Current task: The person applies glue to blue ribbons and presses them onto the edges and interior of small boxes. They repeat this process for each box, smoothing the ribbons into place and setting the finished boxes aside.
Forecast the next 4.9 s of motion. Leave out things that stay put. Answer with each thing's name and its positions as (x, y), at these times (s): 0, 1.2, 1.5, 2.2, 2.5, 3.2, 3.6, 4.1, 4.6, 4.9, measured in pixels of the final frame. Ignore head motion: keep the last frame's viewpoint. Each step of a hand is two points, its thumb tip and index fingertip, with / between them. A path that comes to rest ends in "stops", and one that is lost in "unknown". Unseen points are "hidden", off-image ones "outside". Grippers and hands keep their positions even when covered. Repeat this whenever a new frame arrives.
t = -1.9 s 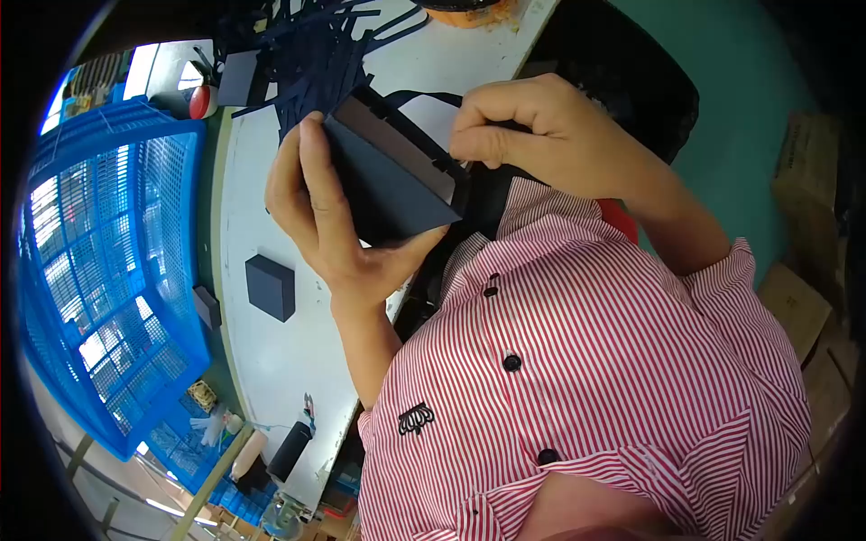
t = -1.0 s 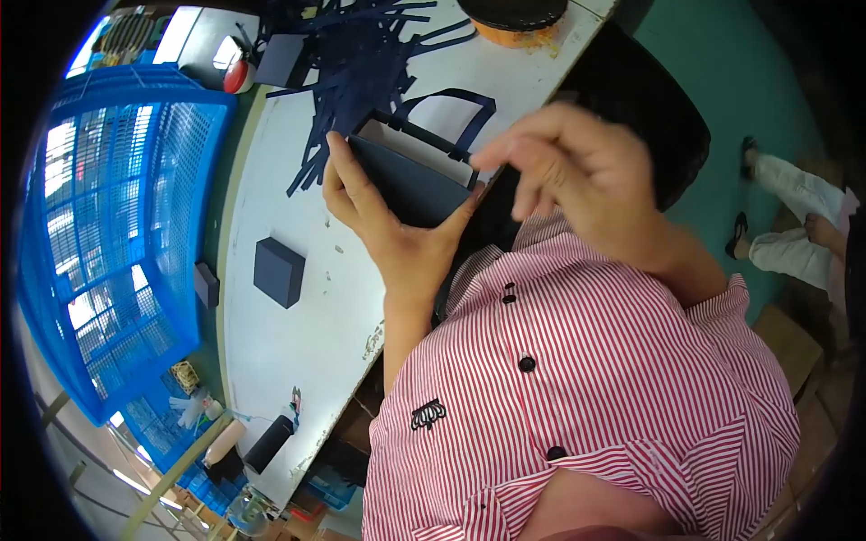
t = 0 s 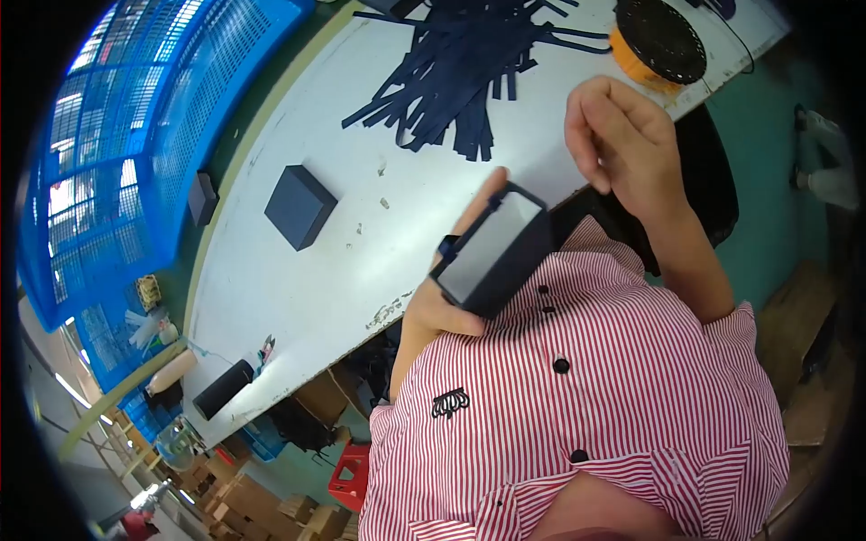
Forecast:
small navy box: (494, 252) (401, 226) (419, 201) (505, 234) (549, 247) (580, 204) (580, 194) (577, 188) (574, 183) (571, 178)
navy ribbon strip: (448, 245) (365, 241) (353, 200) (441, 228) (496, 251) (548, 220) (550, 210) (547, 205) (546, 201) (541, 197)
navy ribbon strip: hidden (421, 117) (467, 135) (571, 119) (684, 120) (719, 98) (704, 85) (693, 81) (693, 79) (711, 87)
left hand: (482, 328)/(483, 183) (442, 284)/(379, 170) (386, 277)/(412, 160) (478, 339)/(495, 145) (552, 370)/(543, 153) (628, 286)/(543, 121) (604, 271)/(556, 112) (603, 264)/(553, 110) (606, 259)/(547, 106) (599, 257)/(549, 102)
right hand: (593, 96)/(559, 118) (425, 119)/(423, 114) (471, 130)/(451, 121) (589, 100)/(566, 113) (701, 109)/(669, 127) (724, 102)/(713, 112) (709, 89)/(698, 101) (698, 87)/(689, 103) (698, 85)/(691, 100) (715, 88)/(703, 102)

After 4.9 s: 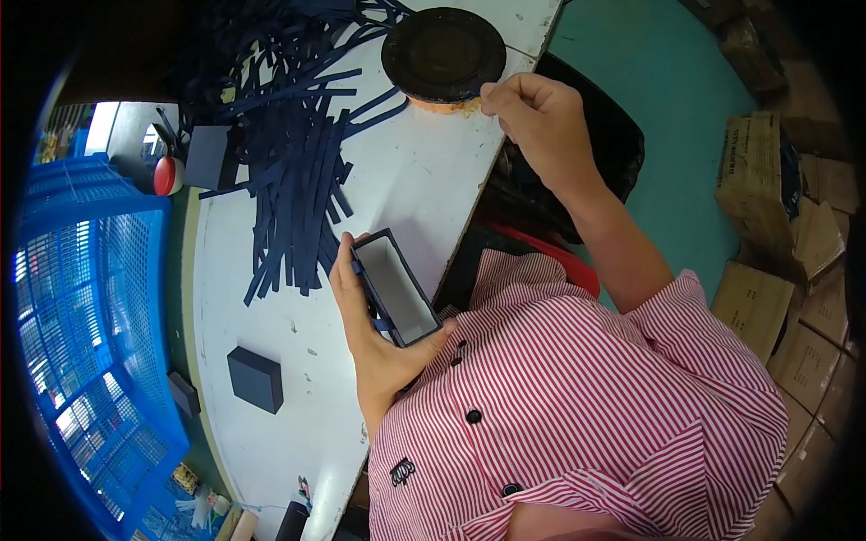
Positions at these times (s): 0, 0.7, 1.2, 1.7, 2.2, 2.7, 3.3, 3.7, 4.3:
small navy box: (395, 288) (383, 291) (367, 317) (372, 318) (379, 311) (380, 313) (377, 308) (365, 315) (352, 299)
navy ribbon strip: (379, 321) (376, 326) (371, 356) (378, 358) (398, 350) (383, 348) (377, 340) (366, 344) (345, 321)
navy ribbon strip: (483, 92) (497, 129) (380, 284) (414, 248) (397, 235) (384, 269) (408, 247) (399, 267) (424, 266)
left hand: (457, 328)/(346, 237) (444, 315)/(309, 247) (408, 308)/(285, 298) (392, 315)/(300, 298) (392, 311)/(327, 288) (406, 318)/(322, 284) (413, 317)/(314, 273) (417, 327)/(302, 278) (399, 313)/(295, 260)
right hand: (485, 93)/(485, 113) (506, 141)/(508, 155) (392, 292)/(402, 278) (367, 290)/(380, 269) (369, 273)/(382, 247) (373, 268)/(394, 269) (376, 222)/(379, 233) (438, 256)/(424, 238) (527, 265)/(490, 283)

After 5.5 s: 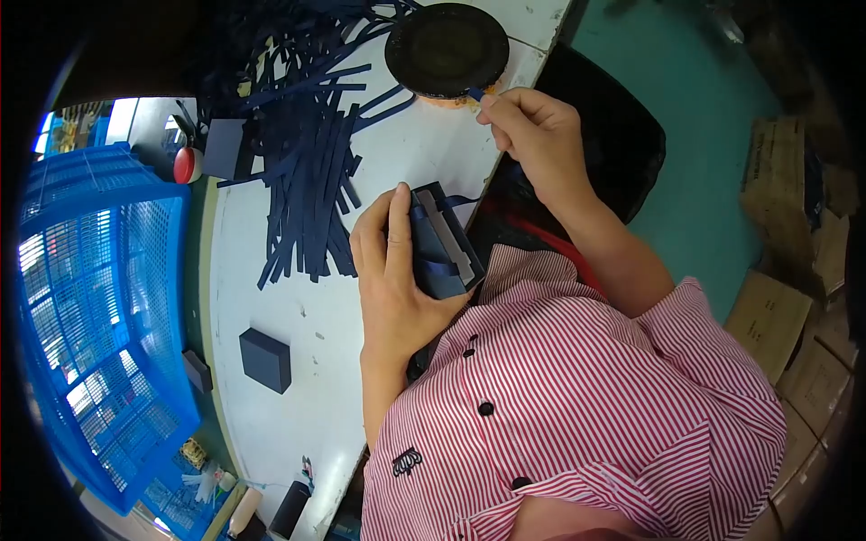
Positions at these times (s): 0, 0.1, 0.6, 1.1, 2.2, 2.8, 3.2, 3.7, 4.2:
small navy box: (441, 243) (443, 247) (440, 242) (439, 243) (369, 251) (341, 305) (340, 309) (355, 296) (341, 319)
navy ribbon strip: (433, 266) (435, 271) (432, 267) (432, 269) (371, 290) (360, 351) (364, 360) (374, 331) (354, 346)
navy ribbon strip: (487, 183) (491, 184) (488, 185) (489, 185) (424, 195) (384, 231) (381, 233) (382, 230) (364, 241)
left hand: (469, 276)/(404, 184) (473, 280)/(404, 187) (469, 276)/(400, 182) (472, 279)/(399, 184) (420, 265)/(301, 206) (391, 287)/(259, 278) (382, 291)/(261, 296) (377, 287)/(298, 272) (374, 306)/(270, 297)
right hand: (486, 101)/(479, 122) (488, 98)/(486, 121) (481, 101)/(481, 121) (483, 102)/(482, 123) (466, 239)/(452, 226) (409, 303)/(411, 286) (404, 304)/(405, 288) (389, 282)/(394, 273) (374, 309)/(384, 287)

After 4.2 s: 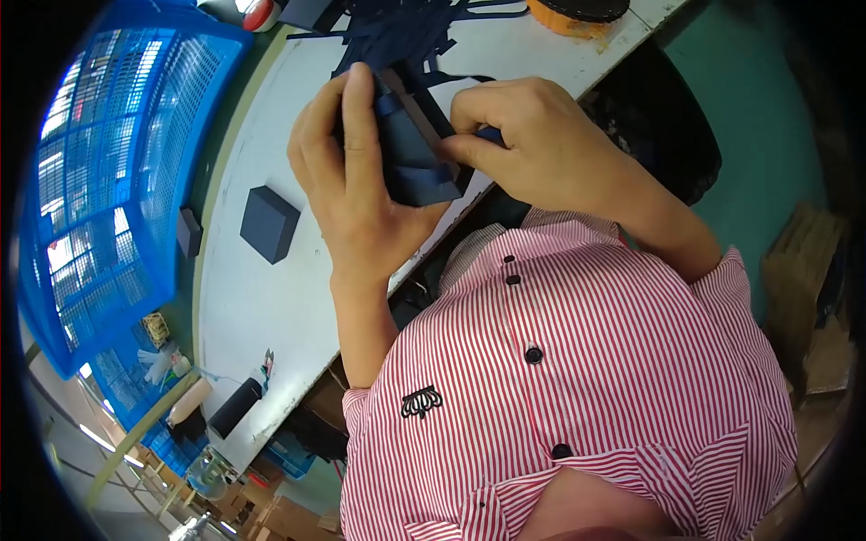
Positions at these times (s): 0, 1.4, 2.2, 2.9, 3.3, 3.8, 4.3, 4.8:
small navy box: (269, 223) (266, 219) (328, 223) (317, 235) (317, 235) (317, 235) (320, 237) (311, 215)
navy ribbon strip: hidden hidden (303, 130) (318, 76) (500, 91) (631, 29) (630, 13) (612, 11)
left hand: (440, 157)/(365, 62) (276, 230)/(230, 234) (315, 219)/(300, 201) (336, 89)/(340, 81) (375, 102)/(371, 85) (312, 198)/(300, 179) (362, 248)/(292, 204) (352, 223)/(282, 179)
right hand: (449, 148)/(463, 135) (459, 188)/(460, 188) (301, 123)/(303, 116) (313, 91)/(306, 79) outside (636, 37)/(628, 57) (636, 15)/(627, 34) (615, 12)/(619, 36)

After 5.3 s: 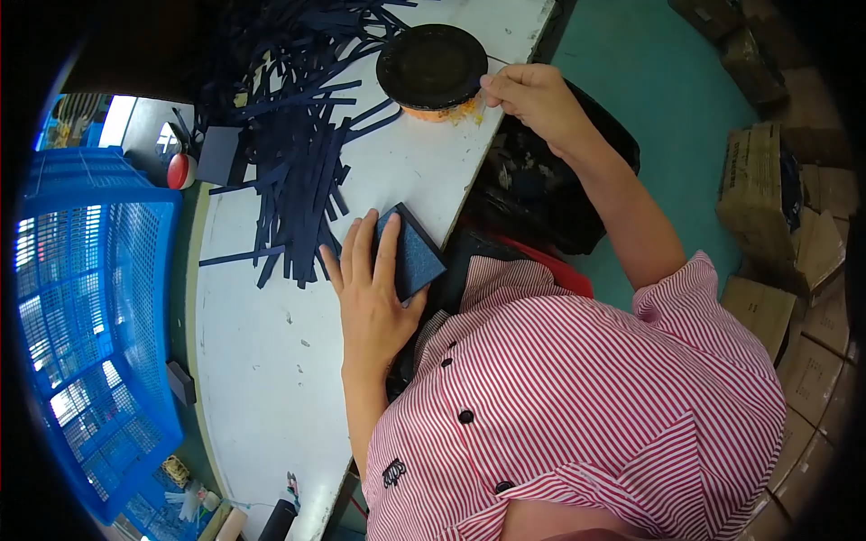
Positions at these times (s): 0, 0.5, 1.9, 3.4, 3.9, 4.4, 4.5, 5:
small navy box: (409, 253) (410, 248) (392, 259) (394, 281) (396, 281) (383, 281) (383, 280) (398, 282)
navy ribbon strip: (478, 83) (481, 83) (522, 116) (440, 208) (415, 222) (425, 229) (427, 230) (437, 237)
left hand: (422, 287)/(393, 218) (418, 283)/(392, 205) (439, 299)/(331, 225) (423, 329)/(334, 272) (427, 320)/(357, 256) (432, 329)/(329, 249) (431, 328)/(332, 250) (444, 343)/(342, 252)
right hand: (479, 80)/(491, 104) (482, 78)/(489, 103) (532, 123)/(532, 137) (397, 252)/(408, 245) (408, 253)/(432, 239) (408, 241)/(428, 248) (400, 243)/(425, 245) (396, 233)/(433, 251)

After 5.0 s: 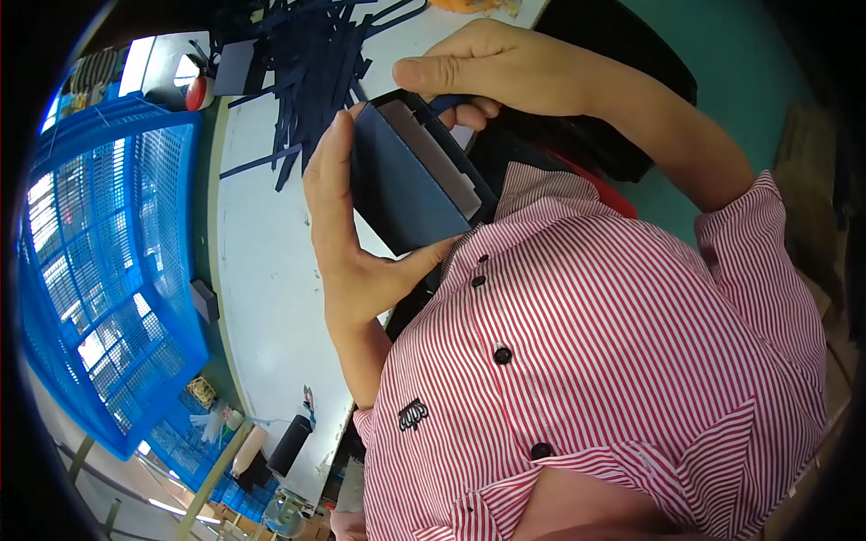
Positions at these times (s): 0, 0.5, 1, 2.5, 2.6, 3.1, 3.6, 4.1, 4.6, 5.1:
small navy box: (417, 173) (383, 176) (358, 175) (454, 136) (456, 130) (452, 114) (445, 115) (449, 119) (419, 109) (363, 136)
navy ribbon strip: (447, 103) (448, 82) (525, 71) (490, 78) (489, 78) (484, 72) (478, 68) (484, 73) (485, 57) (416, 57)
left hand: (456, 234)/(333, 117) (437, 234)/(283, 130) (419, 237)/(265, 143) (486, 198)/(395, 79) (488, 192)/(399, 76) (482, 175)/(402, 61) (477, 175)/(394, 66) (482, 181)/(399, 66) (462, 167)/(350, 65) (416, 183)/(262, 119)
right hand: (395, 94)/(445, 123) (475, 51)/(422, 55) (698, 81)/(649, 86) outside/(509, 2) outside/(496, 16) outside/(474, 5) outside/(476, 12) outside/(484, 17) (505, 13)/(506, 37) (456, 128)/(458, 119)

